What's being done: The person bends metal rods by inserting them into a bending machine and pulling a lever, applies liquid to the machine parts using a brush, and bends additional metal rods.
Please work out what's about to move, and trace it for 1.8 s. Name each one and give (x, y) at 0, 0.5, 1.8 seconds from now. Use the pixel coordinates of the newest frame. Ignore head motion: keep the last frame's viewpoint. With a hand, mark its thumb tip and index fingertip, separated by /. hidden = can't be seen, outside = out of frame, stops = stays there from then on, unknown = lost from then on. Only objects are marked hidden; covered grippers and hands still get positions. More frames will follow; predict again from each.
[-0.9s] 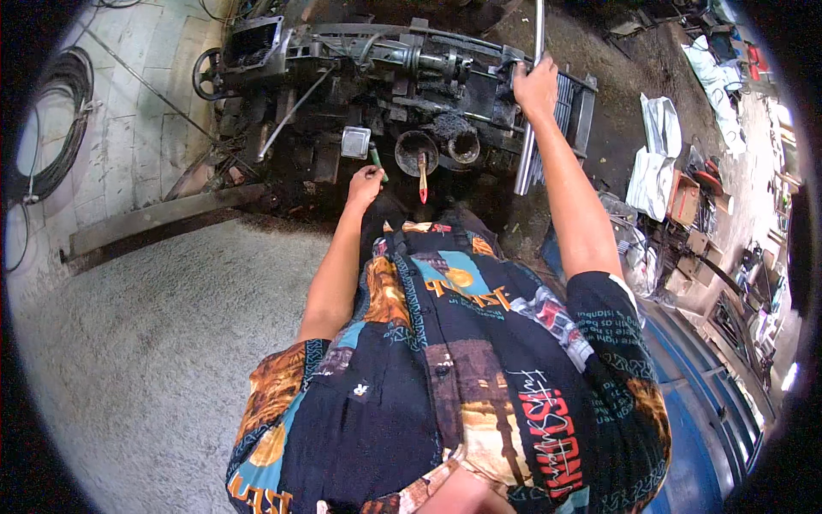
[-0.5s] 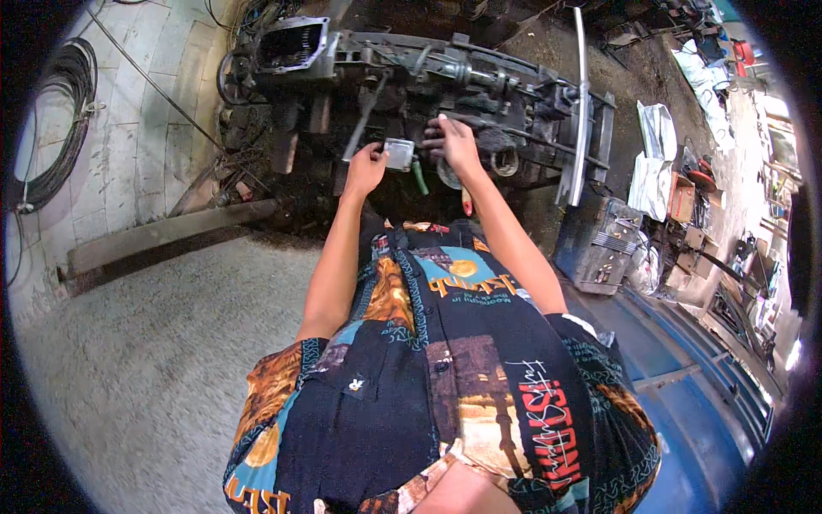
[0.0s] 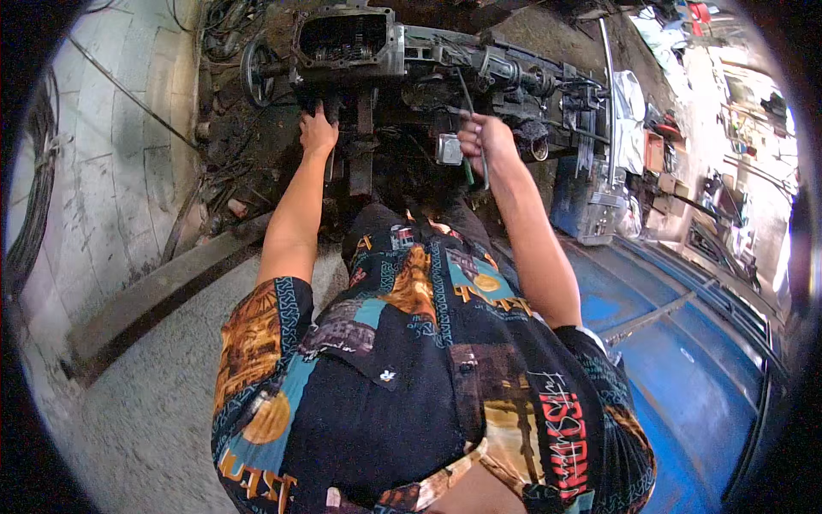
thin metal rod: (475, 127) (382, 103) (416, 66)
dark rag: (316, 100) (296, 98) (262, 59)
left hand: (337, 122)/(320, 104) (313, 100)/(285, 93) (273, 62)/(253, 74)
right hand: (471, 116)/(461, 113) (394, 93)/(383, 100) (426, 71)/(435, 79)

